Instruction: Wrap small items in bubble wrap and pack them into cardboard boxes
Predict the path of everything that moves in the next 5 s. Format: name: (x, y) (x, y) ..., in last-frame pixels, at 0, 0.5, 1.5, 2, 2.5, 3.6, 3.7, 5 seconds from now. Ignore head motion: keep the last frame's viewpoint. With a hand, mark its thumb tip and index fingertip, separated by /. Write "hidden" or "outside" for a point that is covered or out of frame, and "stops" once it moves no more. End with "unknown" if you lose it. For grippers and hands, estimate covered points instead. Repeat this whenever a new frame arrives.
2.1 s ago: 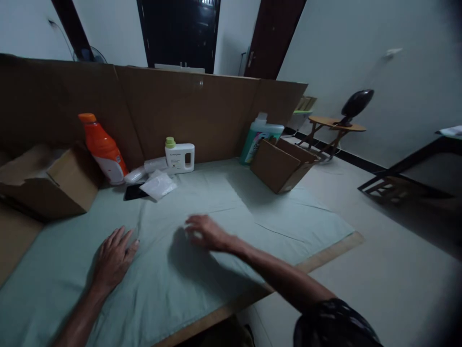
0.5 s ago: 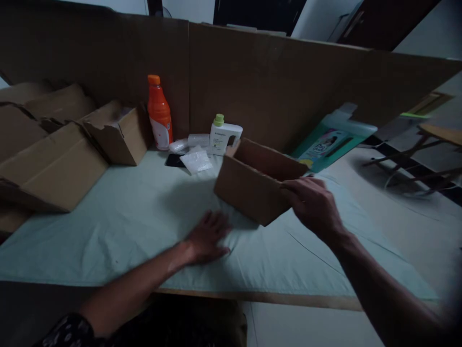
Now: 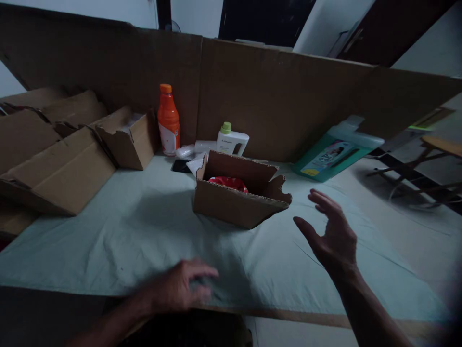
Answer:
open cardboard box with red snack packet: (238, 193) (239, 200) (215, 209) (206, 200) hidden (199, 197) (200, 196) (202, 173)
bubble wrap sheet: (196, 166) (196, 166) (202, 167) (248, 173) (363, 204) (272, 234) (272, 234) (270, 231)
left hand: (209, 290)/(219, 274) (204, 222)/(201, 203) (171, 220)/(166, 213) (175, 225)/(169, 211) unknown
right hand: (293, 217)/(308, 193) (252, 227)/(253, 228) (210, 169)/(214, 169) (261, 178)/(263, 184) (318, 214)/(320, 215) (229, 226)/(229, 211) (228, 221)/(226, 210) (244, 238)/(244, 226)

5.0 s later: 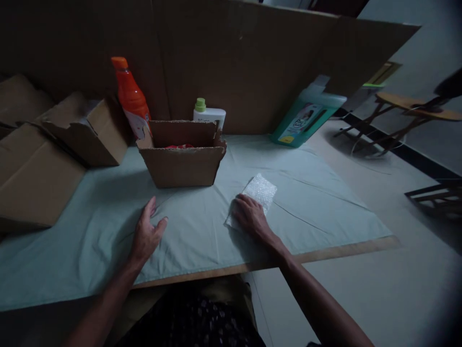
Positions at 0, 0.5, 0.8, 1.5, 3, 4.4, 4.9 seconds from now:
bubble wrap sheet: (254, 199) (242, 211) (242, 212) (233, 231) (232, 226) (237, 251) (239, 252)
left hand: (164, 216)/(154, 198) (190, 249)/(196, 235) (204, 258)/(211, 244) (217, 248)/(220, 231) (220, 238)/(221, 223) (220, 242)/(230, 235) (220, 242)/(227, 232)
right hand: (234, 211)/(232, 200) (229, 244)/(223, 227) (237, 242)/(231, 235) (242, 252)/(238, 235) (237, 253)/(232, 243) (236, 230)/(235, 228) (236, 233)/(232, 225)

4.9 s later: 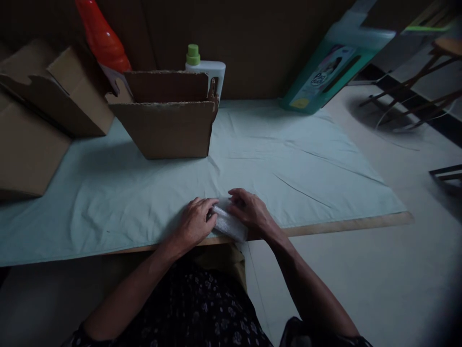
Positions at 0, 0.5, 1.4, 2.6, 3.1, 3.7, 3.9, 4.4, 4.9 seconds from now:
open cardboard box with red snack packet: (168, 117) (168, 117) (168, 117) (168, 117) (169, 113) (168, 111) (168, 112) (170, 113) (210, 117)
bubble wrap sheet: (229, 221) (222, 217) (219, 201) (214, 204) (227, 72) (198, 108) (156, 110) (32, 115) (32, 115)
left hand: (212, 213)/(220, 203) (210, 214)/(218, 207) (207, 219)/(208, 202) (188, 207)/(191, 209) (143, 122)/(146, 115) (145, 130)/(149, 124) (145, 129)/(149, 123) (135, 134)/(109, 109) (171, 147)/(157, 120)
right hand: (230, 204)/(227, 197) (226, 211)/(220, 209) (213, 209)/(214, 203) (212, 192)/(216, 193) (233, 60)/(247, 57) (197, 105)/(202, 105) (194, 111)/(198, 112) (228, 105)/(231, 101) (224, 134)/(229, 136)

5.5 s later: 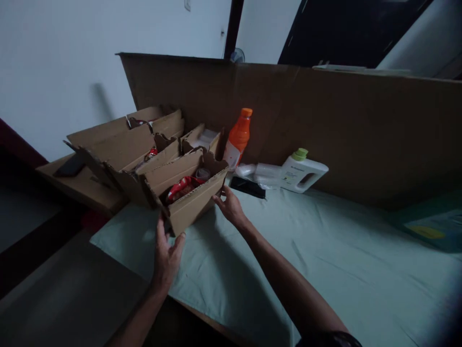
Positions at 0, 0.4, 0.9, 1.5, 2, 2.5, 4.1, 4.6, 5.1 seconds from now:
open cardboard box with red snack packet: (186, 191) (177, 181) stops
bubble wrap sheet: (203, 173) (203, 173) (203, 173) (203, 173) (203, 173) (203, 173) (203, 173) (196, 162) (189, 150)
left hand: (182, 230)/(166, 210) (180, 224)/(165, 205) (178, 233)/(168, 217) (175, 240)/(176, 231) (178, 245)/(177, 240) unknown
right hand: (212, 197)/(215, 186) (188, 208)/(193, 194) (177, 242)/(179, 224) (241, 319)/(234, 301) (279, 326)/(280, 292) outside/(284, 308) (257, 229)/(250, 221) unknown

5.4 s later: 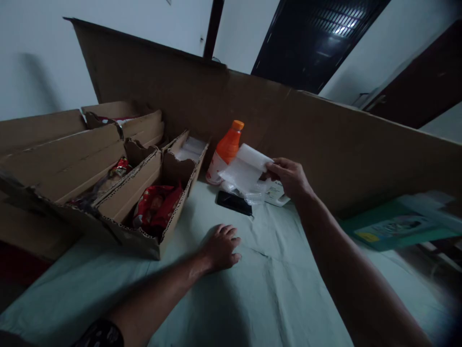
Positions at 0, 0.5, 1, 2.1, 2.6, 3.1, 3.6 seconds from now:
bubble wrap sheet: (247, 168) (236, 176) hidden hidden hidden hidden hidden
bubble wrap sheet: (193, 147) (193, 147) (184, 144) (244, 181) stops
right hand: (265, 161)/(267, 164) (225, 152)/(223, 152) (189, 155)/(189, 151) (246, 147)/(242, 144) unknown

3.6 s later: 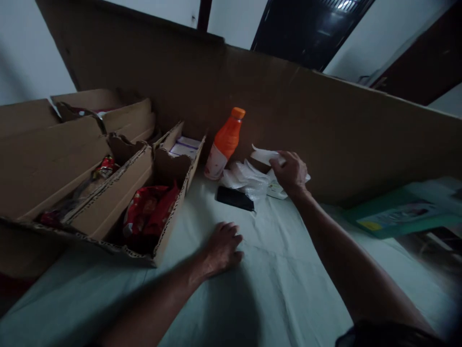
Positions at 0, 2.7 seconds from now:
right hand: (272, 160)/(273, 154) (128, 91)/(127, 88)

